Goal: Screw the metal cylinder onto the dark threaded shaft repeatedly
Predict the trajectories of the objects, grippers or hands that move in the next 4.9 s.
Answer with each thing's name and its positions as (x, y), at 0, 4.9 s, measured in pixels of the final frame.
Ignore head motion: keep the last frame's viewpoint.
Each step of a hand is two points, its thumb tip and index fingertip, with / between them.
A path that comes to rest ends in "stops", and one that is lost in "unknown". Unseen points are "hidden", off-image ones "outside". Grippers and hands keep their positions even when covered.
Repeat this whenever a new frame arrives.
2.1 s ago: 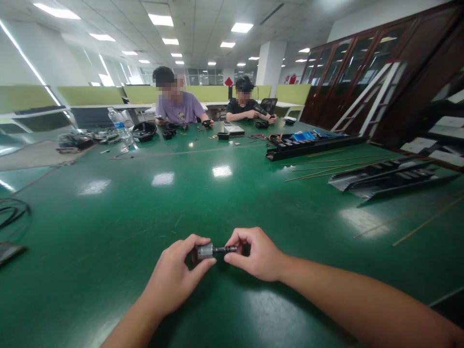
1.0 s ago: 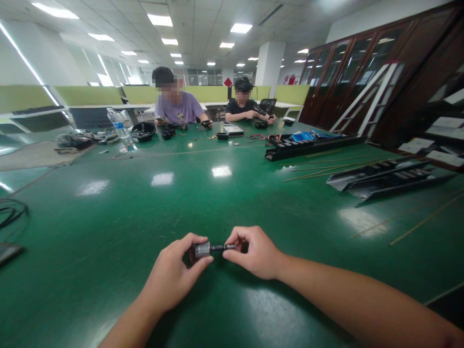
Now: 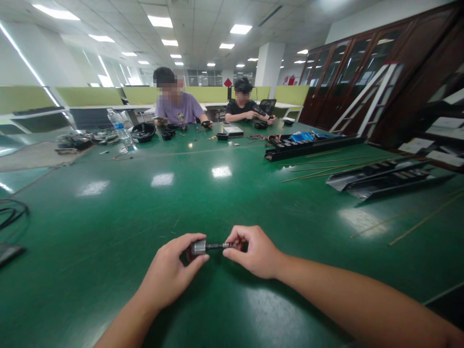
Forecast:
right hand: (226, 253)/(229, 250) outside/(216, 316)

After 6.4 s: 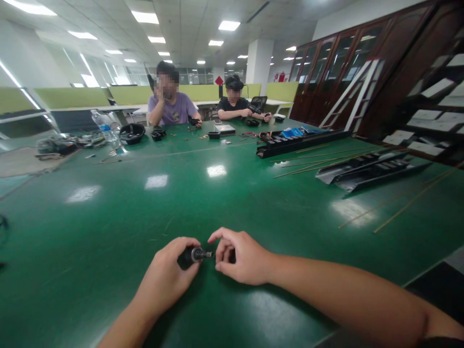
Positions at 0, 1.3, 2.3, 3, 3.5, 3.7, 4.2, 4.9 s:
metal cylinder with dark shaft: (196, 255) (202, 263) stops
dark threaded sleeve: (205, 254) (217, 256) stops
left hand: (196, 260)/(200, 250) (205, 267)/(205, 259) (205, 267)/(206, 266) (204, 268)/(204, 265) stops
right hand: (219, 270)/(208, 247) (214, 266)/(209, 259) (214, 269)/(213, 264) stops

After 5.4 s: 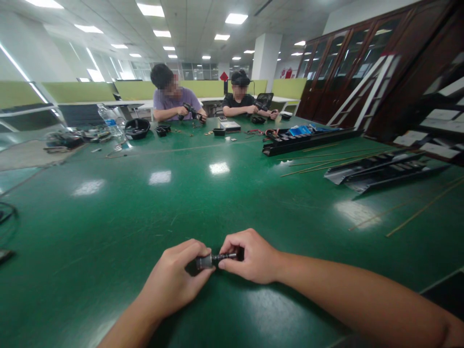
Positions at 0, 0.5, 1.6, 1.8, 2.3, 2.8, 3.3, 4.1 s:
metal cylinder with dark shaft: (206, 261) (206, 261) (205, 261) (204, 261) (203, 260) (199, 257) (196, 256) (194, 254)
left hand: (210, 264)/(209, 261) (209, 265)/(209, 261) (209, 265)/(209, 261) (209, 267)/(208, 261) (206, 264)/(206, 257) (204, 262)/(203, 255) (198, 262)/(199, 253) (196, 260)/(197, 250)

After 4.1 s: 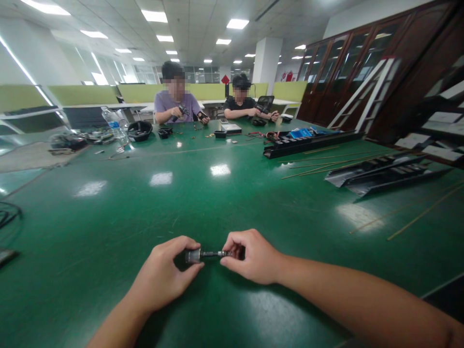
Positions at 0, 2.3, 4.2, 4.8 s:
dark threaded sleeve: (226, 253) (222, 269) hidden hidden
left hand: (198, 262)/(198, 251) (187, 317)/(200, 293) unknown
right hand: (223, 263)/(226, 259) (220, 283)/(216, 274) (225, 310)/(216, 297) (225, 309)/(216, 297)

